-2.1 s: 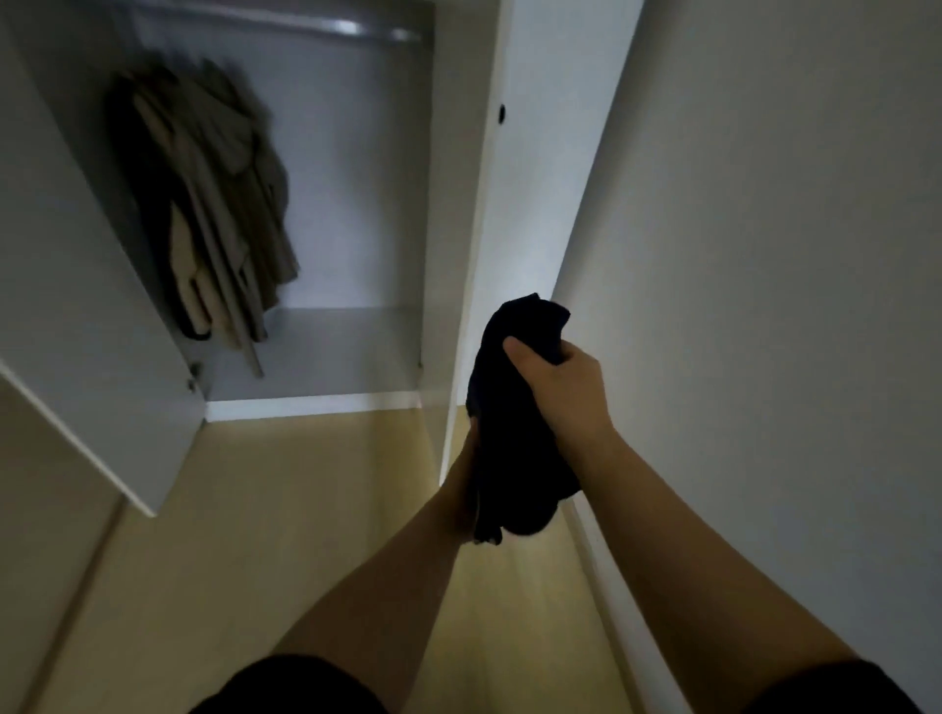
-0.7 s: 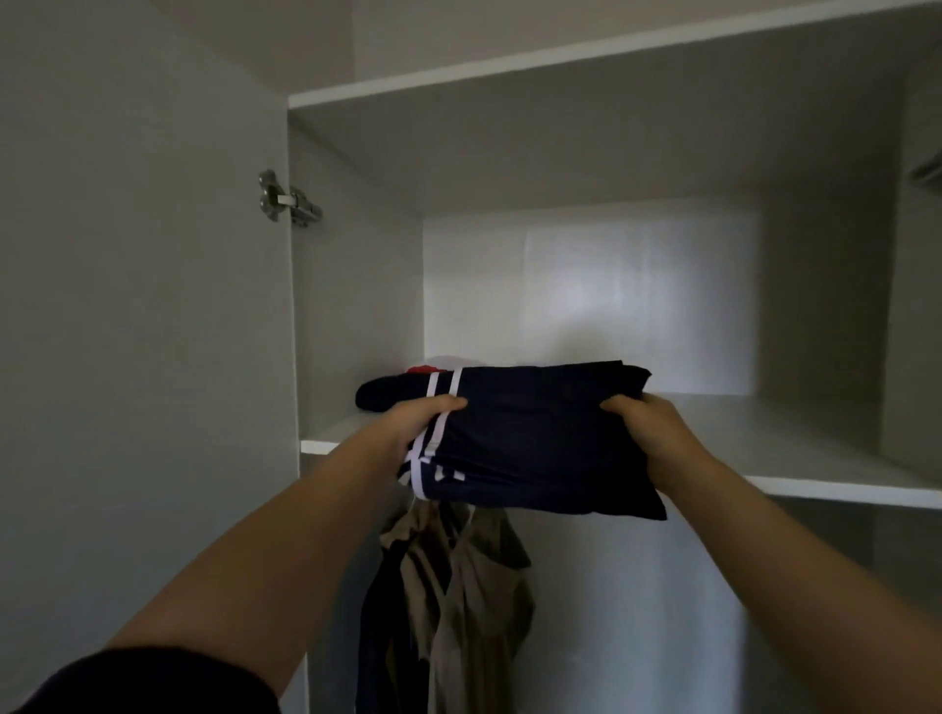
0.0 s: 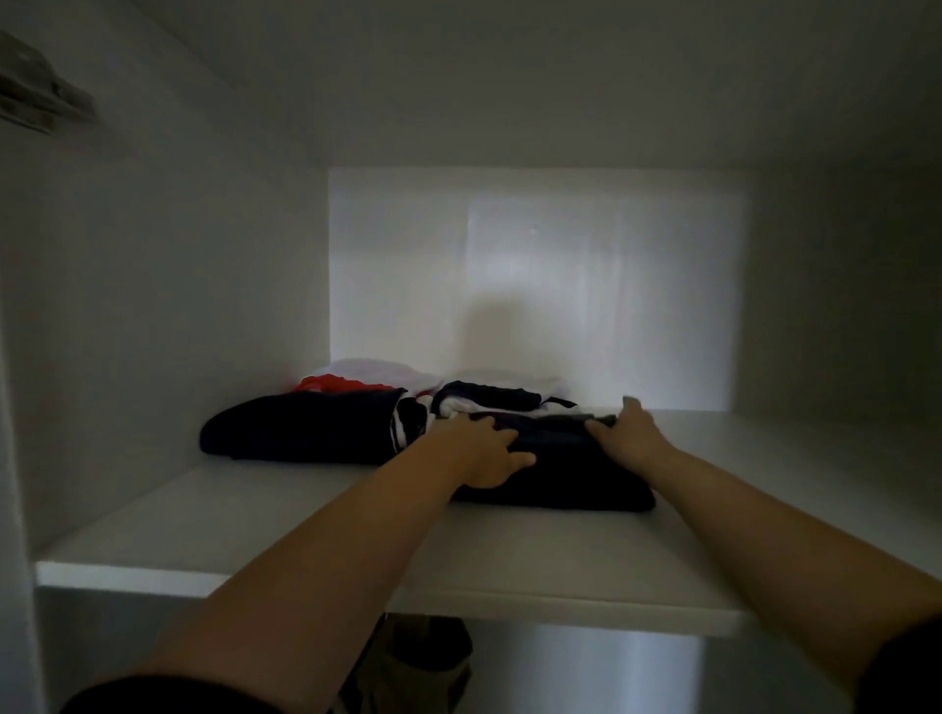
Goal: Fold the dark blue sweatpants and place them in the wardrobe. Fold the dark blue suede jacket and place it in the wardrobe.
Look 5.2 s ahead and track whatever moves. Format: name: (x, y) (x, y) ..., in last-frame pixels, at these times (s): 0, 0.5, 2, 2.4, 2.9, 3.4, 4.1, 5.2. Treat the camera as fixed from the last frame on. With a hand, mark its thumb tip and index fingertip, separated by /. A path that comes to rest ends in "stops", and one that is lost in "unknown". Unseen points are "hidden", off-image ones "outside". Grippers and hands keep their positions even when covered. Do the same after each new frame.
dark blue sweatpants with white stripes: (542, 462) (520, 453) hidden hidden hidden hidden hidden hidden
left hand: (532, 455)/(512, 421) (506, 438)/(488, 415) unknown
right hand: (586, 422)/(613, 404) (549, 438)/(552, 419) unknown

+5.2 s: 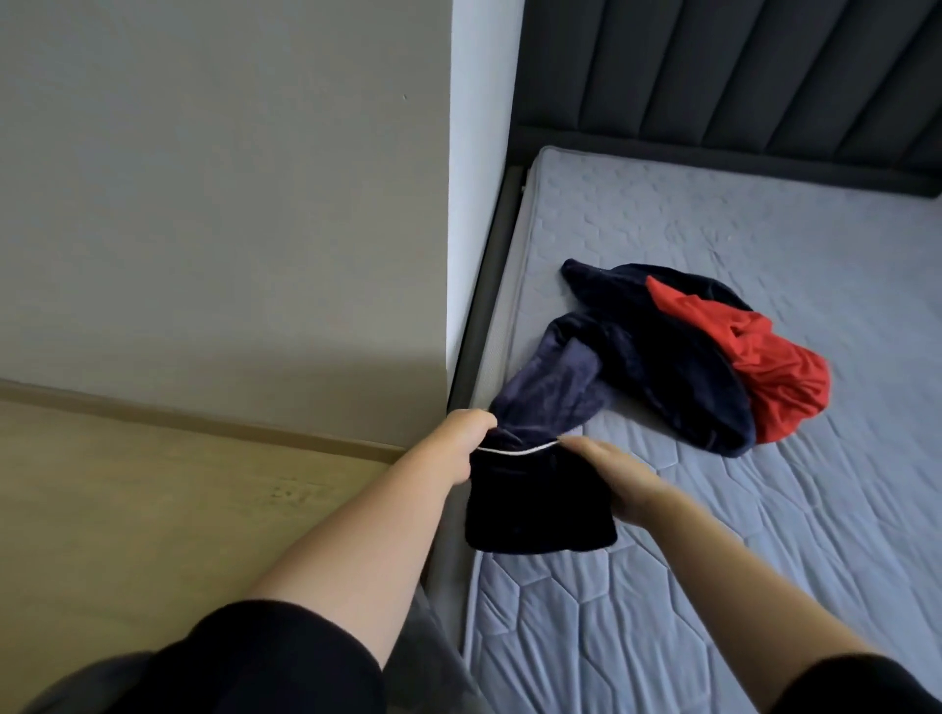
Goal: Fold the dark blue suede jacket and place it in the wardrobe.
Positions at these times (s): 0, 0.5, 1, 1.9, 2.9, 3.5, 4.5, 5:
dark blue suede jacket with white piping: (618, 368) (578, 381) (521, 486) outside hidden outside outside outside
left hand: (492, 434)/(512, 431) (445, 399)/(471, 424) (452, 457)/(474, 437) outside unknown
right hand: (555, 441)/(541, 451) (505, 425)/(477, 417) (523, 480)/(541, 430) outside outside outside outside outside

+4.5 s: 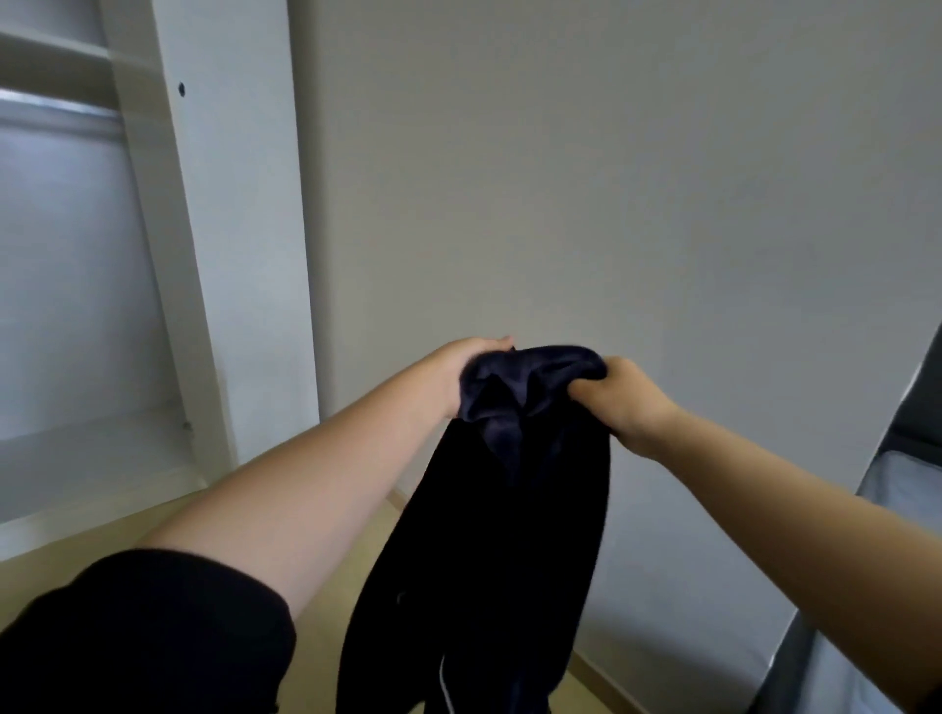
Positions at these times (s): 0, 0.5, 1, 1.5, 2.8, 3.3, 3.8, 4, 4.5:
dark blue suede jacket with white piping: (508, 523) (526, 487) (539, 501) (488, 508) (556, 526) (569, 544) (582, 551) (668, 531) outside
left hand: (513, 342)/(517, 364) (530, 394)/(516, 350) (483, 333)/(488, 330) (495, 284)/(500, 282) (467, 372)/(457, 386) (470, 415)/(455, 440) (513, 432)/(510, 422) (567, 406)/(540, 382) outside
right hand: (574, 389)/(556, 388) (578, 304)/(569, 304) (628, 354)/(651, 352) (547, 394)/(541, 400) (742, 408)/(742, 422) (694, 448)/(689, 452) (727, 464)/(732, 457) (848, 448)/(867, 442) unknown

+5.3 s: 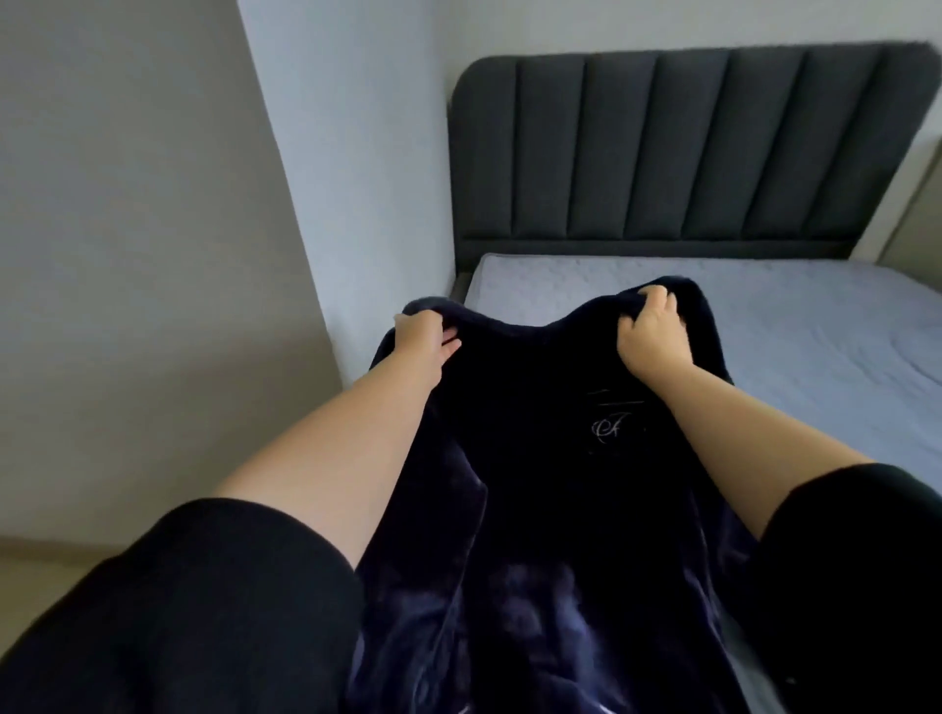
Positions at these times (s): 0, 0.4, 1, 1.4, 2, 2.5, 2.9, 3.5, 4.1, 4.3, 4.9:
dark blue suede jacket with white piping: (537, 508) (532, 539) (520, 556) (525, 587) (519, 596) (525, 610) (533, 603) (524, 605) (527, 611) (527, 603) (532, 577)
left hand: (436, 322)/(419, 311) (468, 543)/(453, 500) (398, 608)/(398, 553) outside/(492, 696) outside outside outside outside (331, 705)/(328, 658) (364, 657)/(353, 623) (371, 541)/(377, 549)
right hand: (626, 312)/(649, 288) (507, 527)/(534, 488) (475, 596)/(505, 552) (535, 647)/(535, 629) outside outside outside/(793, 703) (461, 702)/(492, 643) (451, 687)/(476, 626) (432, 620)/(458, 571) (438, 576)/(462, 536)

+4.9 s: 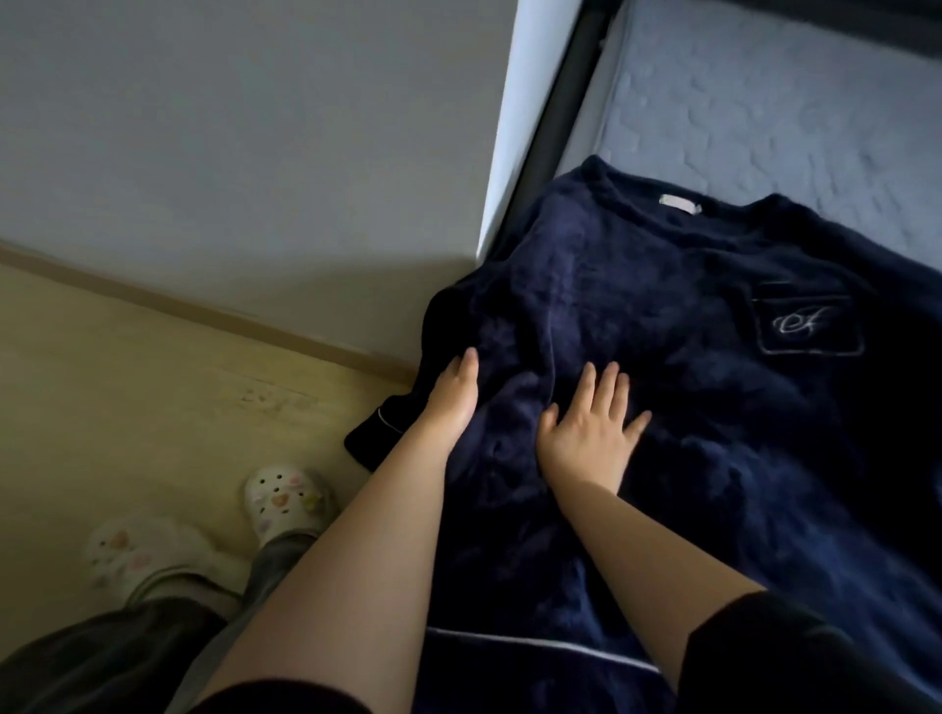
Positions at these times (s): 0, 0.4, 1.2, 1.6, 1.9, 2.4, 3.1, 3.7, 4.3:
dark blue suede jacket with white piping: (684, 442) (675, 438) (676, 430) (676, 434) (672, 433) (706, 488) (707, 490) (701, 480) (701, 476)
left hand: (469, 345)/(464, 355) (460, 314)/(465, 325) (399, 303)/(410, 288) (370, 287)/(379, 268) (426, 248)/(420, 227) (506, 418)/(507, 355) (576, 463)/(574, 424) (560, 485)/(555, 451) (549, 484)/(545, 455)

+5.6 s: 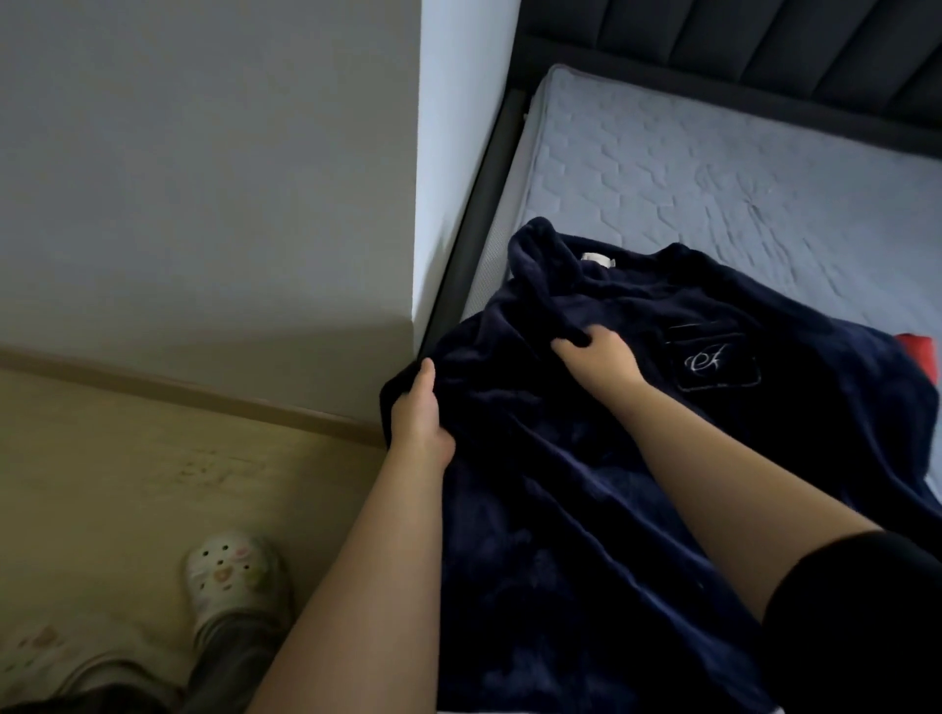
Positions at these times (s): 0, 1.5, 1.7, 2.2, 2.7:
dark blue suede jacket with white piping: (633, 471) (660, 534) (630, 504) (653, 534) (662, 543)
left hand: (431, 355)/(451, 372) (719, 662)/(700, 580) (748, 711)/(758, 641) (679, 592)/(684, 575) (580, 536)/(562, 528)
right hand: (555, 342)/(563, 351) (839, 585)/(814, 568) outside/(922, 600) outside (714, 538)/(690, 533)

